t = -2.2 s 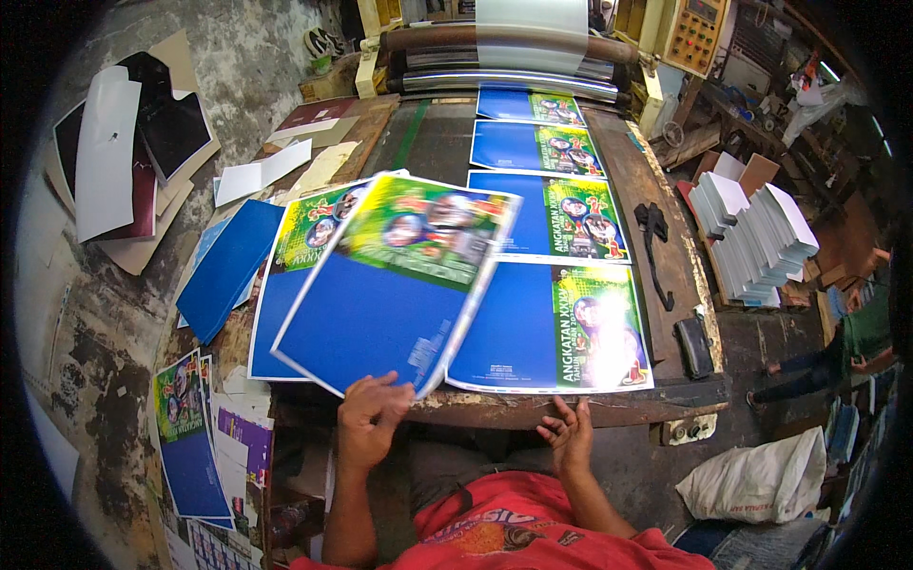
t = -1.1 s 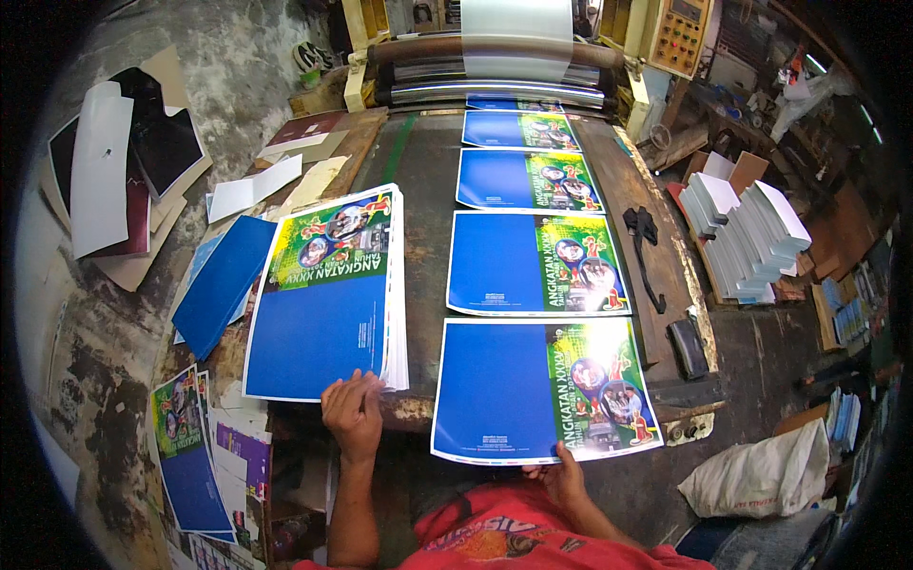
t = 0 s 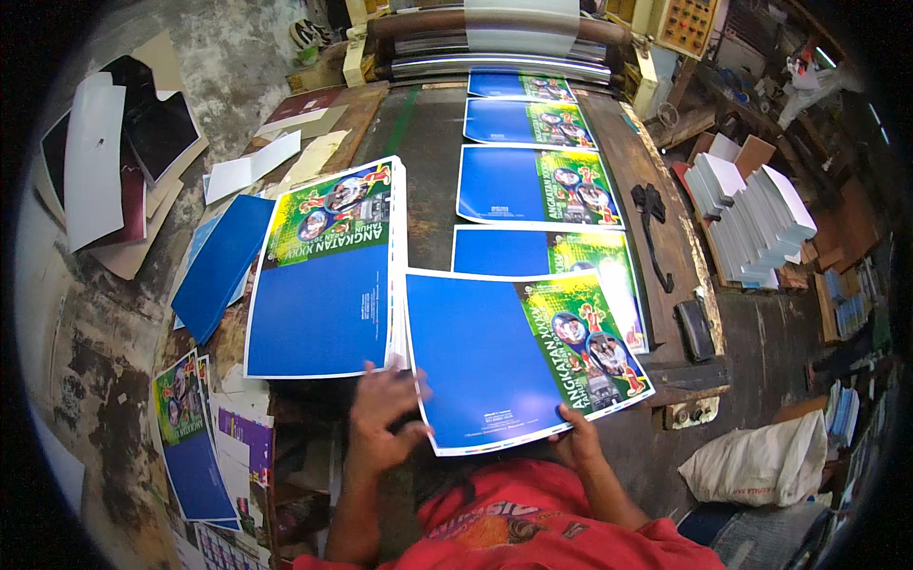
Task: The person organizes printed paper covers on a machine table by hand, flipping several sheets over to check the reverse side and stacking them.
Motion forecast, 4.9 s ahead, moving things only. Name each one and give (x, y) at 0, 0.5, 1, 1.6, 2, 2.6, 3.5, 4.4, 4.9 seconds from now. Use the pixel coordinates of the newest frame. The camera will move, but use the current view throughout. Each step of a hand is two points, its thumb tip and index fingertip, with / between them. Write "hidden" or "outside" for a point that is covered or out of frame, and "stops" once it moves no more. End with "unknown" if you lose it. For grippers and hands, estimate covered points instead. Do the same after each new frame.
blue and green printed cover: (521, 356) (555, 390) (609, 397) (590, 206) stops
blue and green printed cover: (322, 262) (322, 262) (322, 262) (284, 344) (289, 317) (295, 323) (530, 386) (590, 277) (590, 277)
blue and green printed cover: hidden hidden hidden hidden hidden hidden (308, 328) (340, 338) (548, 405)
stack of printed covers: (325, 266) (325, 266) (325, 266) (301, 341) (301, 323) (304, 329) (323, 415) stops
left hand: (437, 424)/(425, 393) (398, 378)/(373, 344) (364, 399)/(347, 373) (333, 429)/(341, 421) (323, 432)/(336, 420) (380, 434)/(370, 421) (402, 448)/(376, 414) (379, 452)/(377, 443) (392, 446)/(374, 416)
right hand: (563, 405)/(553, 404) (555, 457)/(535, 461) (550, 432)/(526, 441) (585, 456)/(587, 443) (360, 223)/(348, 233) (362, 233)/(380, 203) (524, 408)/(513, 418) (545, 376)/(515, 380) (540, 454)/(525, 464)

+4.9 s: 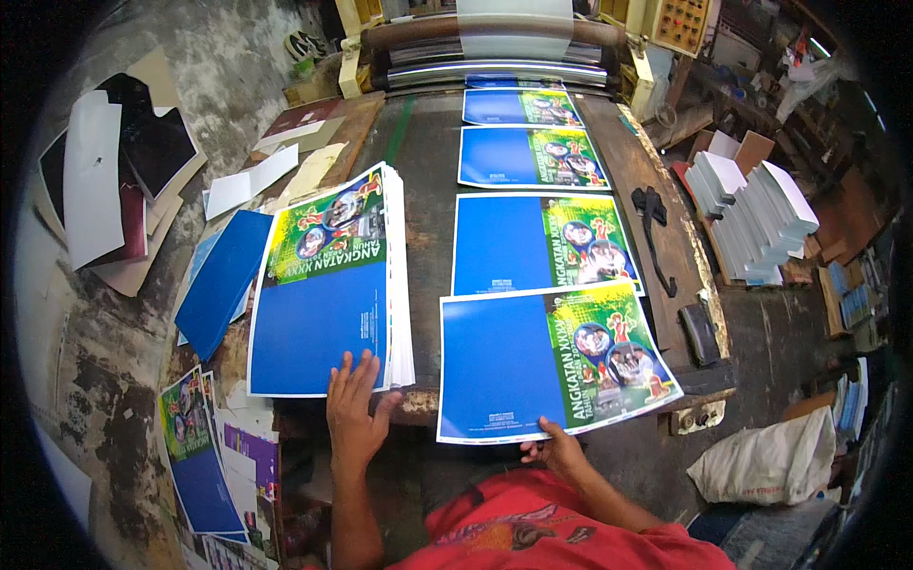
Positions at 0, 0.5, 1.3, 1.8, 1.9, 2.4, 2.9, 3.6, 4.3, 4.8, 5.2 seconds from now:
blue and green printed cover: (549, 359) (555, 335) (551, 278) (552, 97) stops
blue and green printed cover: (322, 279) (322, 279) (321, 276) (514, 333) (534, 351) (568, 360) (599, 155) stops
blue and green printed cover: hidden hidden hidden (323, 285) (323, 285) (325, 287) (380, 286) (563, 395) (578, 348) (584, 300) (609, 233)
blue and green printed cover: hidden hidden hidden hidden hidden hidden hidden (326, 285) (327, 283) (324, 283) (447, 290)
left hand: (394, 397)/(377, 364) (380, 392)/(372, 377) (334, 390)/(339, 383) (421, 432)/(414, 402) (406, 413)/(384, 380) (363, 382)/(365, 372) (392, 408)/(391, 400) (391, 392)/(376, 369) (374, 387)/(370, 374) (321, 376)/(335, 366) (424, 426)/(429, 413)
right hand: (543, 418)/(528, 429) (560, 386)/(529, 401) (554, 336)/(534, 338) (543, 388)/(529, 393) (543, 408)/(530, 415) (556, 409)/(532, 421) (569, 389)/(548, 384) (548, 451)/(529, 461) (565, 397)/(534, 407) (563, 351)/(536, 356) (556, 357)/(533, 355)

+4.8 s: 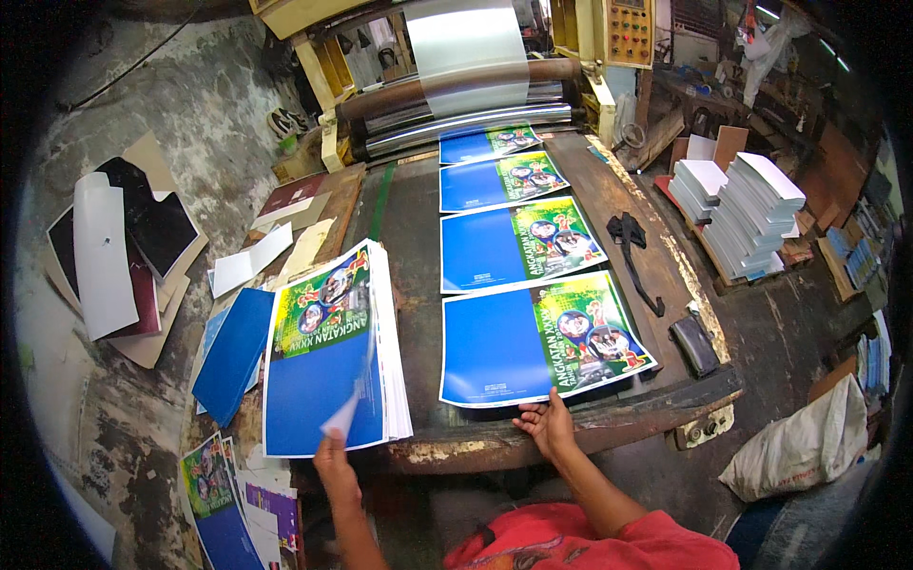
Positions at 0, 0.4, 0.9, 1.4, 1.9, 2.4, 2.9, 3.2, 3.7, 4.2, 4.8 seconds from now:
blue and green printed cover: (539, 339) (522, 279) stops
blue and green printed cover: (322, 349) (429, 346) (548, 407) (546, 389) (549, 359) (549, 359) (534, 298) (520, 279) (501, 182) stops
blue and green printed cover: hidden hidden (322, 352) (327, 352) (408, 357) (551, 420) (560, 426) (552, 399) (551, 359) (516, 242) (516, 242)
left hand: (326, 431)/(339, 422) (422, 470)/(425, 458) (393, 444)/(376, 424) (369, 436)/(366, 426) (421, 471)/(418, 459) (478, 438)/(454, 407) (473, 322)/(452, 328) (465, 300)/(444, 300) (414, 429)/(375, 392) (363, 439)/(361, 430) (363, 438)/(360, 429)
right hand: (556, 388)/(531, 397) (545, 395)/(525, 396) (549, 460)/(536, 470) (551, 440)/(527, 450) (559, 435)/(542, 430) (556, 473)/(543, 484) (552, 485)/(534, 492) (547, 456)/(528, 464) (552, 419)/(540, 413) outside (513, 460)/(487, 446)

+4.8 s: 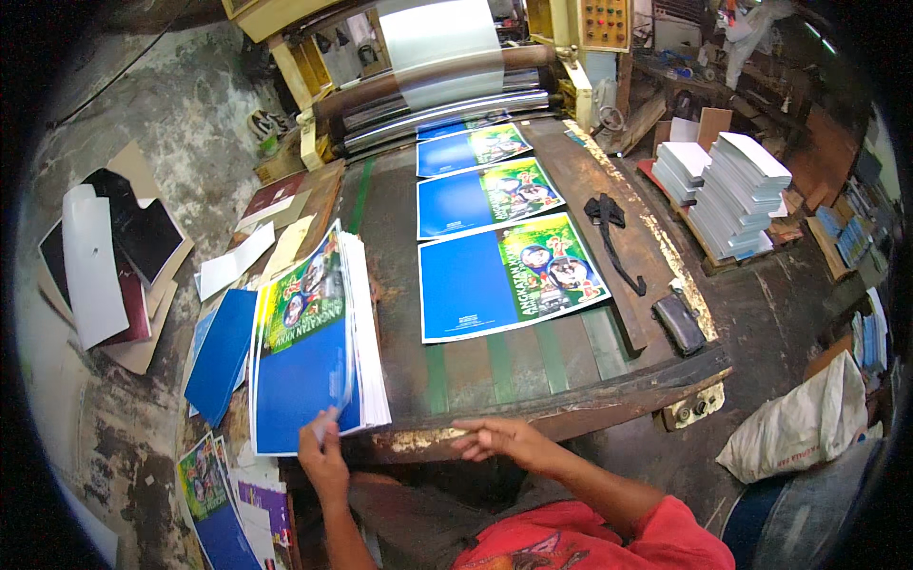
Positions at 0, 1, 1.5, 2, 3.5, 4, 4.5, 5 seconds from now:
blue and green printed cover: (302, 345) (520, 342) (494, 198) stops
blue and green printed cover: hidden (304, 344) (362, 332) (514, 396) (547, 198) stops
left hand: (335, 425)/(334, 417) (355, 428)/(348, 418) (377, 446)/(378, 440) (381, 432)/(354, 406) (346, 423)/(340, 410) (331, 442)/(326, 425) (325, 460)/(321, 445) (326, 463)/(323, 441)
right hand: (480, 442)/(456, 430) (520, 391)/(500, 402) (525, 374)/(503, 384) (529, 455)/(517, 467) (572, 371)/(584, 375) (642, 205)/(646, 219) (617, 186)/(619, 199) (615, 191)/(620, 202)

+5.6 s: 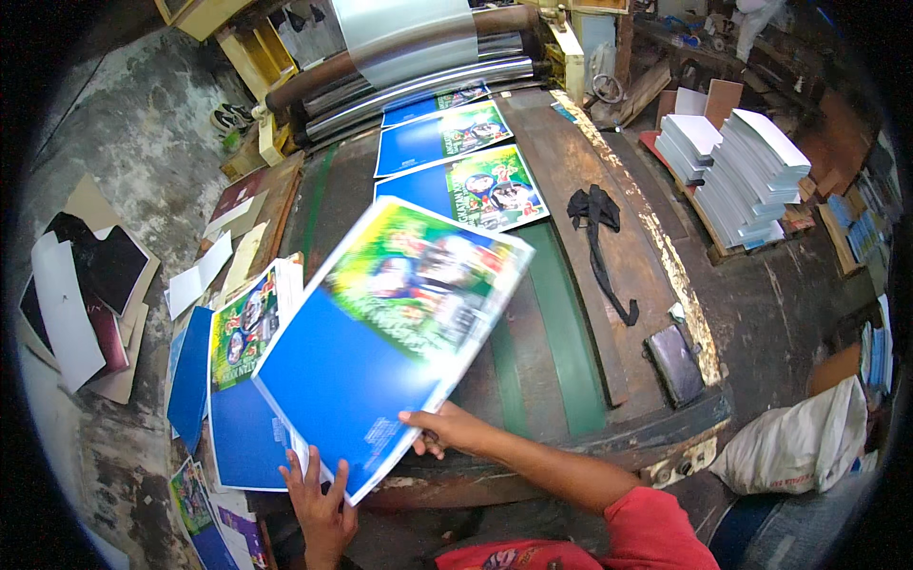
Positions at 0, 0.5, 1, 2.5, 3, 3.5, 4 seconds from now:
blue and green printed cover: (392, 342) (451, 333) (428, 417) stops
blue and green printed cover: (242, 382) (242, 382) (276, 418) (426, 295) stops
blue and green printed cover: hidden hidden hidden (468, 495) (490, 482) (458, 360) (458, 360)
blue and green printed cover: hidden hidden hidden (278, 458) (282, 455) (303, 460) (491, 487)
left hand: (341, 497)/(329, 468) (307, 505)/(295, 489) (311, 518)/(314, 508) (364, 550)/(342, 522) (332, 532)/(324, 516) (322, 545)/(335, 536) (352, 537)/(331, 519)
right hand: (404, 415)/(404, 428) (444, 356)/(428, 368) (419, 380)/(411, 380) (451, 508)/(444, 508) (473, 498)/(454, 500) (481, 494)/(485, 472) (472, 529)/(466, 529)

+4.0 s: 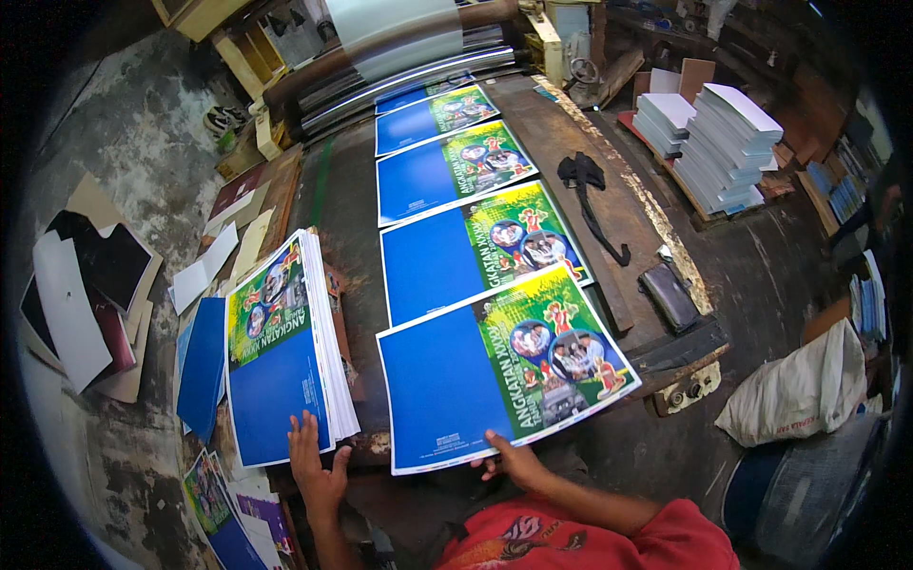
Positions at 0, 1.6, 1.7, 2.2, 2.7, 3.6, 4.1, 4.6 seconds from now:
blue and green printed cover: (499, 370) (477, 267) (477, 267) (473, 243) (439, 210) stops
blue and green printed cover: (274, 356) (496, 395) (506, 398) (512, 374) (492, 335) (395, 198) stops
blue and green printed cover: hidden (271, 355) (271, 355) (271, 355) (271, 355) (293, 356) (483, 383) (494, 371)
left hand: (343, 447)/(320, 423) (410, 302)/(378, 306) (412, 290)/(379, 305) (405, 252)/(380, 249) (346, 450)/(307, 413) (331, 454)/(331, 451) (421, 471)/(424, 470) (385, 430)/(406, 441)
right hand: (487, 434)/(479, 442) (508, 455)/(500, 465) (510, 465)/(499, 477) (514, 452)/(499, 459) (521, 420)/(516, 412) (488, 331)/(491, 326) (531, 437)/(520, 446) (514, 412)/(503, 413)

